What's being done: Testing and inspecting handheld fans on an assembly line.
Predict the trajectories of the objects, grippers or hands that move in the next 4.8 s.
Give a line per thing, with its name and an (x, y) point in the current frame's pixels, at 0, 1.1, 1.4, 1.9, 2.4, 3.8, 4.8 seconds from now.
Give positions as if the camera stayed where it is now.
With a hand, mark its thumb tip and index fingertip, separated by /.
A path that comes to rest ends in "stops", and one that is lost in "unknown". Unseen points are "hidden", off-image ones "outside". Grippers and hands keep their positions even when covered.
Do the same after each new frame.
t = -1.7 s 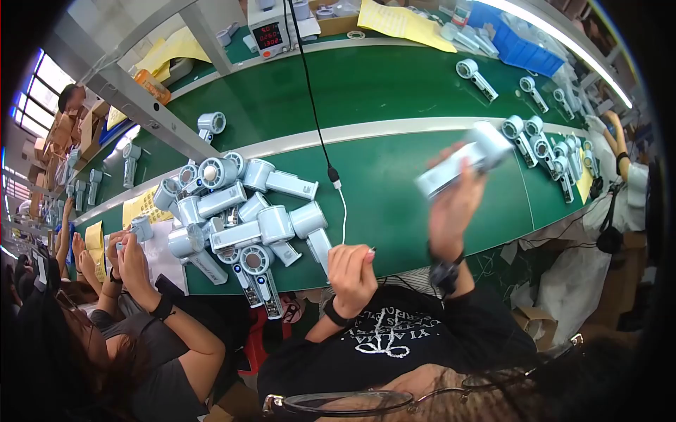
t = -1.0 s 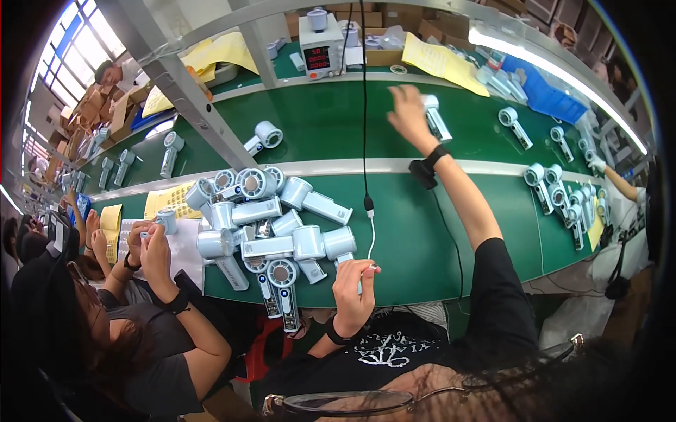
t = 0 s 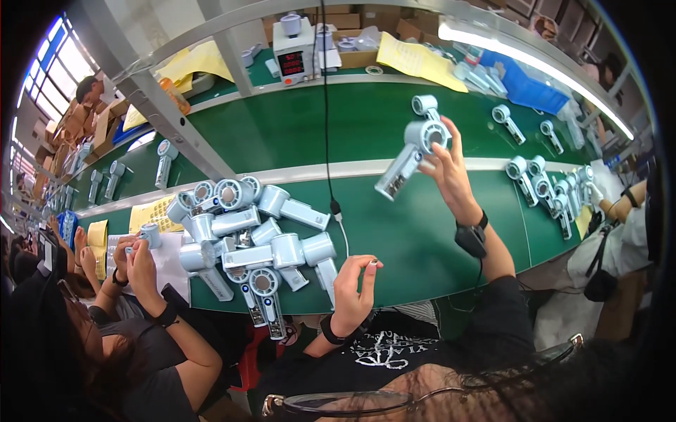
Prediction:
light blue handheld fan: (414, 156) (431, 236) (427, 234) (429, 229) hidden (418, 216) (484, 131)
white charging cable with black lead: (345, 236) (364, 242) (363, 242) (364, 244) (365, 244) (362, 238) (345, 272)
left hand: (371, 264)/(374, 266) (384, 282)/(382, 283) (382, 282)/(380, 282) (386, 281)/(385, 285) (384, 284)/(383, 288) (384, 271)/(385, 272) (362, 338)/(371, 338)
right hand: (430, 146)/(439, 121) (450, 226)/(457, 199) (440, 229)/(456, 200) (408, 257)/(456, 200) unknown

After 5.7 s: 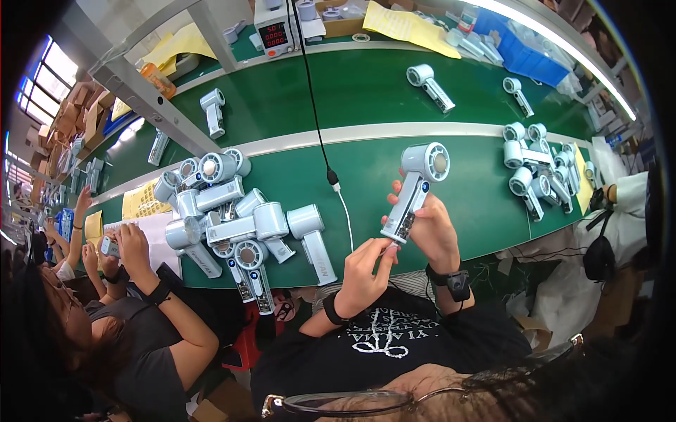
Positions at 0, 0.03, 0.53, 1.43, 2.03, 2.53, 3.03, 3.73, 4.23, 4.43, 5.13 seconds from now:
light blue handheld fan: (415, 190) (415, 191) (407, 196) (407, 198) (401, 195) (443, 137) (493, 78) stops
light blue handheld fan: (213, 111) (213, 111) (213, 111) (213, 111) (213, 111) (213, 111) (213, 111) (364, 112) (405, 184) (403, 190) (415, 189)
white charging cable with black lead: (348, 217) (347, 218) (344, 220) (344, 217) (345, 217) (339, 215) (349, 218) (331, 211) (348, 219) (350, 218) (341, 220)
left hand: (391, 249)/(393, 246) (391, 249)/(393, 246) (380, 247)/(382, 249) (380, 255)/(378, 250) (381, 253)/(380, 252) (370, 251)/(367, 252) (380, 272)/(379, 272) (368, 239)/(371, 241) (393, 246)/(393, 242) (390, 245)/(389, 242) (378, 247)/(377, 244)
right hand: (418, 211)/(401, 175) (417, 212)/(401, 177) (396, 219)/(396, 176) (381, 231)/(390, 188) (376, 229)/(384, 190) (440, 156)/(439, 138) (353, 79)/(365, 58) (378, 147)/(379, 120) (420, 199)/(393, 185) (405, 205)/(387, 187) (379, 224)/(391, 189)

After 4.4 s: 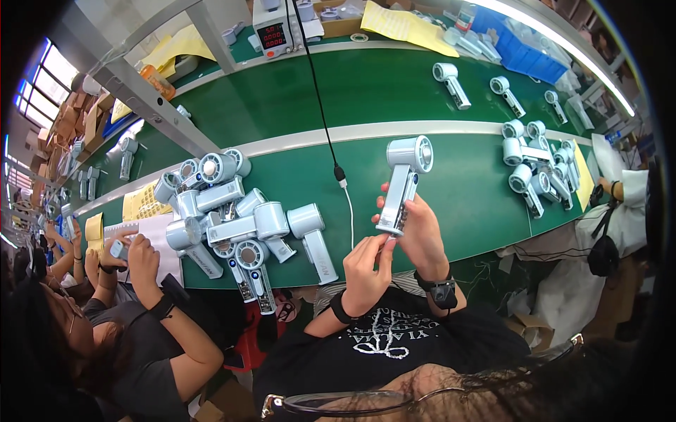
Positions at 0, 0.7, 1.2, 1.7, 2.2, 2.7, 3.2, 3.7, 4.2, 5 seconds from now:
light blue handheld fan: (404, 183) (416, 182) (414, 186) (414, 182) (418, 183) (406, 44) (404, 69) stops
light blue handheld fan: (183, 112) (183, 112) (183, 112) (183, 112) (183, 112) (183, 112) (183, 112) (268, 83) (389, 156) (414, 176)
white charging cable with black lead: (351, 215) (342, 217) (342, 218) (341, 216) (339, 217) (338, 210) (334, 206) (326, 207) (347, 212) (348, 213)
left hand: (391, 242)/(390, 239) (379, 244)/(378, 241) (377, 249)/(377, 248) (379, 247)/(379, 246) (387, 243)/(382, 241) (365, 243)/(365, 244) (356, 240)/(357, 240) (344, 243)/(348, 244) (399, 242)/(400, 240) (385, 240)/(384, 239)
right hand: (405, 201)/(387, 184) (380, 221)/(391, 186) (377, 229)/(390, 190) (380, 225)/(395, 187) (396, 211)/(403, 183) (418, 70)/(431, 60) (270, 101)/(282, 84) (330, 115)/(330, 91) (420, 183)/(395, 163) (387, 218)/(400, 175)

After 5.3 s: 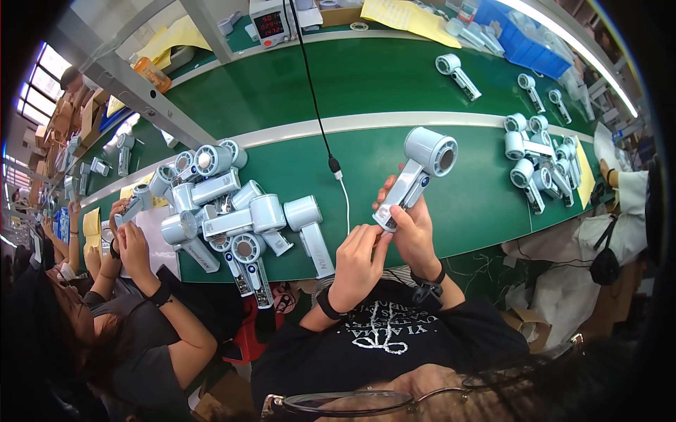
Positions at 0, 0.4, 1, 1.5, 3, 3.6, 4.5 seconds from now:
light blue handheld fan: (416, 176) (421, 181) (420, 182) (480, 129) (471, 72) stops
light blue handheld fan: (309, 232) (309, 232) (309, 232) (309, 232) (404, 180) (407, 189) (414, 191)
left hand: (387, 237)/(381, 234) (385, 239)/(376, 234) (383, 238)/(377, 243) (379, 252)/(373, 251) (373, 237)/(378, 242) (383, 243)/(389, 245) (374, 240)/(376, 243)
right hand: (392, 208)/(401, 167) (383, 216)/(393, 185) (396, 204)/(406, 170) (495, 132)/(476, 113) (423, 171)/(431, 137) (404, 201)/(422, 155) (389, 203)/(422, 155)

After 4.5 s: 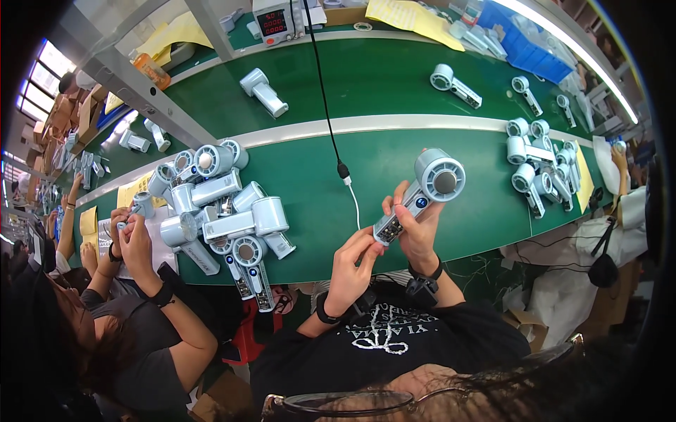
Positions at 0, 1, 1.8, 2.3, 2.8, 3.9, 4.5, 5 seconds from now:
light blue handheld fan: (420, 196) (423, 198) (432, 69) (489, 72) stops
light blue handheld fan: (263, 92) (263, 92) (263, 92) (263, 92) (363, 71) (407, 193) (423, 191) (424, 187)
white charging cable with black lead: (356, 204) (356, 204) (351, 199) (351, 197) (352, 197) (364, 214) (376, 211) (361, 206)
left hand: (378, 244)/(379, 246) (382, 254)/(384, 256) (371, 241)/(365, 237) (362, 235)/(358, 233) (365, 238)/(365, 239) (404, 253)/(406, 259) (392, 245)/(400, 261) (384, 244)/(389, 252)
right hand: (395, 207)/(428, 160) (397, 214)/(455, 159) (429, 80)/(441, 57) (360, 74)/(371, 52) (365, 91)/(371, 72) (409, 208)/(392, 183) (411, 208)/(411, 173) (396, 216)/(400, 162)

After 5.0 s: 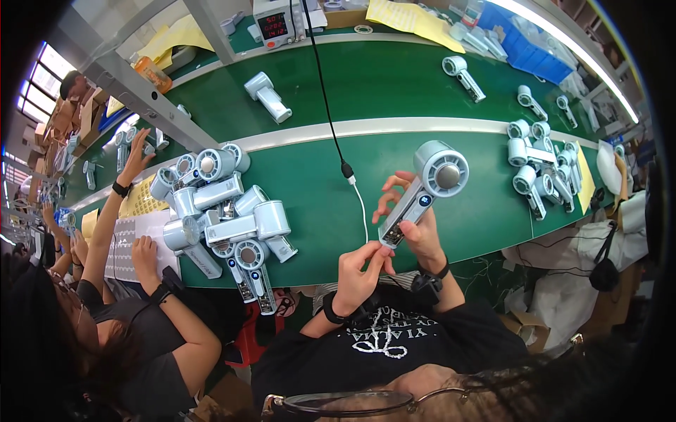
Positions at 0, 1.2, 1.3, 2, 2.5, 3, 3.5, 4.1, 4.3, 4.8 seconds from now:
light blue handheld fan: (425, 192) (418, 195) (417, 193) (412, 64) stops
light blue handheld fan: (267, 97) (267, 97) (267, 97) (267, 97) (335, 91) (410, 189) (405, 199) (410, 195) (408, 194) (403, 188)
white charging cable with black lead: (362, 209) (362, 210) (362, 209) (358, 205) (361, 207) (363, 210) (362, 211) (350, 216) stops
left hand: (386, 247)/(390, 255) (382, 253)/(383, 253) (382, 253)/(383, 252) (367, 243)/(368, 241) (369, 247)/(370, 245) (393, 249)/(396, 249) (391, 250)/(393, 248) (381, 246)/(381, 251) stops
right hand: (397, 219)/(401, 165) (393, 217)/(400, 174) (394, 213)/(400, 175) (343, 82)/(358, 60) (349, 113)/(355, 87) (414, 196)/(394, 170) (411, 201)/(390, 182) (398, 213)/(392, 174) (400, 213)/(391, 175) (378, 223)/(388, 180)

